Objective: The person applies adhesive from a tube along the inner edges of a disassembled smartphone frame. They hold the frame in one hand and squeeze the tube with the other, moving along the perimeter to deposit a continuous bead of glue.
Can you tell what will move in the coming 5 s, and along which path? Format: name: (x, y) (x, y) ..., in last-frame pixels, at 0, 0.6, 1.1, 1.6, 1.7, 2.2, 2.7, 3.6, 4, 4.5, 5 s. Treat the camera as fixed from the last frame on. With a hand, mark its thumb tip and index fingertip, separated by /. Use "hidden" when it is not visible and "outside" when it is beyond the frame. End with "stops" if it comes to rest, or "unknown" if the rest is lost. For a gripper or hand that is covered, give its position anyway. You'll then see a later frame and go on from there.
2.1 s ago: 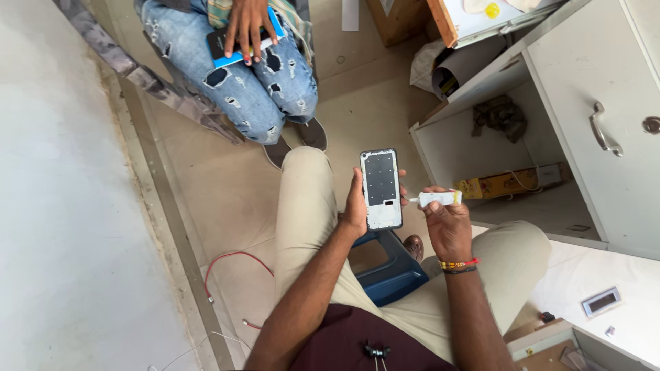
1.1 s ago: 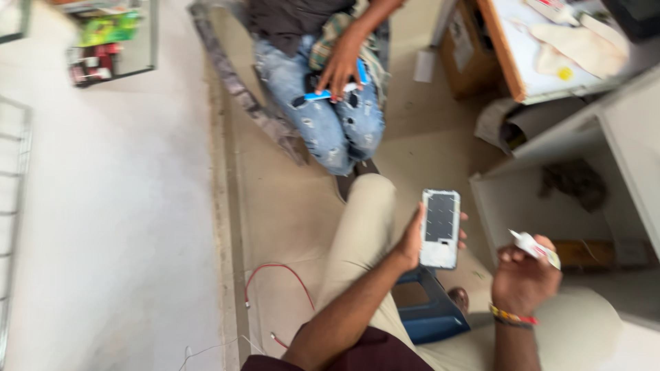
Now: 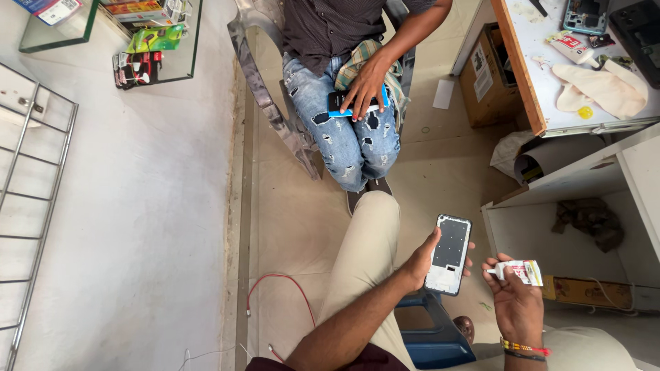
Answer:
disassembled smartphone frame: (449, 255) (452, 256) (446, 252) (447, 252) (446, 252) (445, 250) (445, 246) (461, 244) (465, 247) (468, 259) (471, 284)
white adhesive tube: (518, 272) (513, 264) (507, 264) (507, 265) (506, 265) (505, 266) (494, 277) (497, 307) (498, 310) (532, 320) (497, 279)
left hand: (434, 226)/(467, 238) (441, 228)/(474, 244) (433, 225)/(463, 237) (434, 223)/(466, 237) (433, 224)/(466, 238) (425, 220)/(465, 237) (424, 220)/(467, 233) (433, 228)/(482, 232) (437, 231)/(484, 236) (440, 245)/(492, 251) (440, 246)/(483, 259)
right hand: (508, 268)/(501, 256) (507, 264)/(503, 253) (501, 265)/(495, 256) (501, 265)/(496, 255) (501, 265)/(495, 255) (499, 272)/(496, 258) (488, 281)/(486, 272) (490, 311)/(489, 301) (490, 312)/(490, 302) (521, 318)/(526, 313) (489, 276)/(506, 268)

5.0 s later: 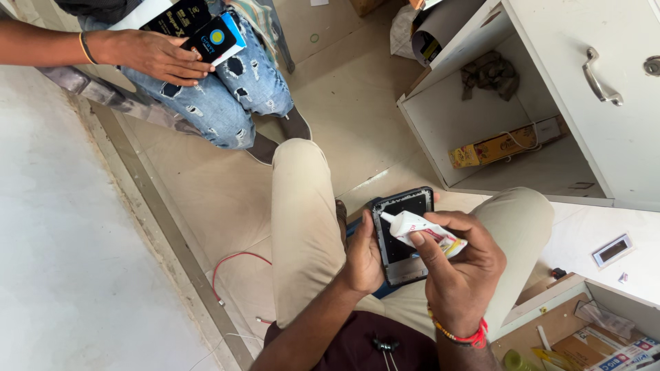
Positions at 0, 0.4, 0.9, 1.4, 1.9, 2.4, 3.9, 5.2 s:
white adhesive tube: (424, 233) (412, 234) (413, 234) (411, 233) (413, 234) (416, 234) (403, 234) (402, 234)
right hand: (415, 233)/(429, 217) (406, 237)/(417, 224) (406, 236)/(416, 226) (406, 235)/(416, 225) (404, 236)/(415, 219) (408, 232)/(424, 228) (388, 227)/(405, 222) (394, 229)/(406, 224)

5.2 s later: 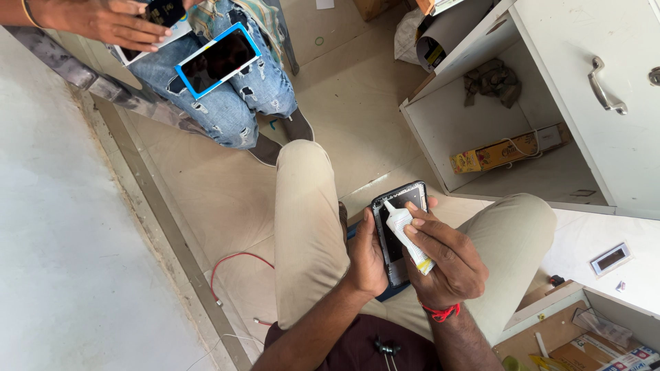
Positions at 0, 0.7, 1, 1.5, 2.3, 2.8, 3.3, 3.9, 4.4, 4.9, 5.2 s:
disassembled smartphone frame: (399, 234) (400, 230) (390, 221) (383, 212) (378, 202) (379, 201) (379, 201) (380, 202) (383, 205) (389, 207) (390, 207)
white adhesive tube: (408, 237) (441, 230) (428, 236) (430, 232) (418, 224) (413, 224) (407, 211) (422, 210) (403, 205) (396, 193) (397, 193)
left hand: (362, 209)/(417, 198) (361, 204)/(414, 197) (349, 195)/(408, 190) (349, 183)/(402, 181) (348, 175)/(394, 173) (350, 174)/(395, 174) (350, 173)/(393, 173) (352, 173)/(397, 173) (354, 174)/(396, 172) (361, 179)/(397, 182) (362, 178)/(397, 182)
right hand: (400, 232)/(412, 227) (435, 228)/(449, 223) (434, 244)/(433, 205) (426, 233)/(416, 212) (411, 241)/(401, 230) (406, 230)/(401, 234) (409, 221)/(402, 219) (440, 207)/(425, 215) (413, 204)/(405, 208) (402, 190)/(398, 194) (402, 190)/(398, 194)

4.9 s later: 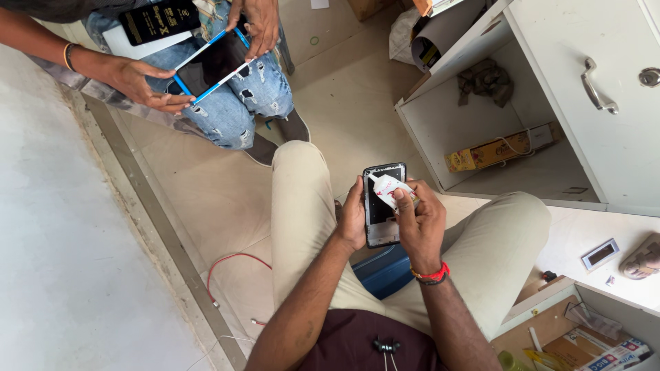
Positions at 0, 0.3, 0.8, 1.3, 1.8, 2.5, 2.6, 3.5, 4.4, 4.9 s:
disassembled smartphone frame: (385, 205) (386, 206) (387, 206) (388, 205) (378, 204) (316, 193) (342, 194) (379, 205) stops
white adhesive tube: (392, 191) (393, 191) (393, 190) (393, 190) (409, 195) (342, 216) (341, 224) (398, 177) stops
left hand: (357, 177)/(393, 180) (358, 176)/(392, 180) (358, 178)/(393, 182) (359, 177)/(395, 181) (350, 175)/(391, 173) (307, 179)/(347, 181) (329, 172)/(369, 177) (350, 177)/(381, 192) stops
right hand: (398, 188)/(394, 192) (398, 188)/(394, 192) (400, 188)/(395, 192) (400, 188)/(395, 190) (406, 197)/(413, 194) (348, 205)/(334, 202) (344, 212)/(329, 217) (389, 172)/(383, 166) (388, 172)/(383, 170) (389, 174)/(383, 174)

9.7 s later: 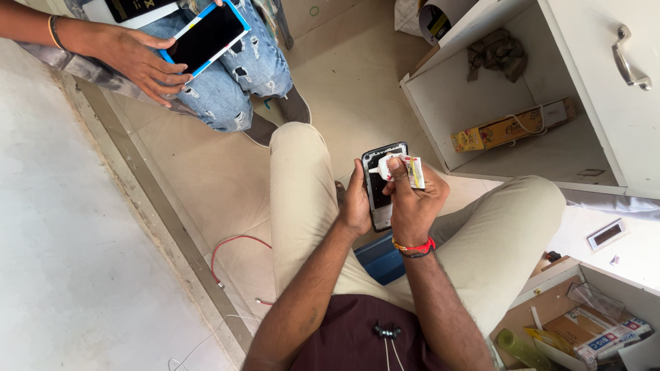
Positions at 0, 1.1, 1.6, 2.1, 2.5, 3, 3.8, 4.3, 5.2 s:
left hand: (353, 161)/(389, 169) (356, 161)/(390, 170) (356, 162)/(390, 170) (355, 162)/(389, 168) (355, 159)/(390, 170) (353, 158)/(391, 168) (354, 153)/(397, 160) (351, 153)/(399, 150) (349, 152)/(398, 149)

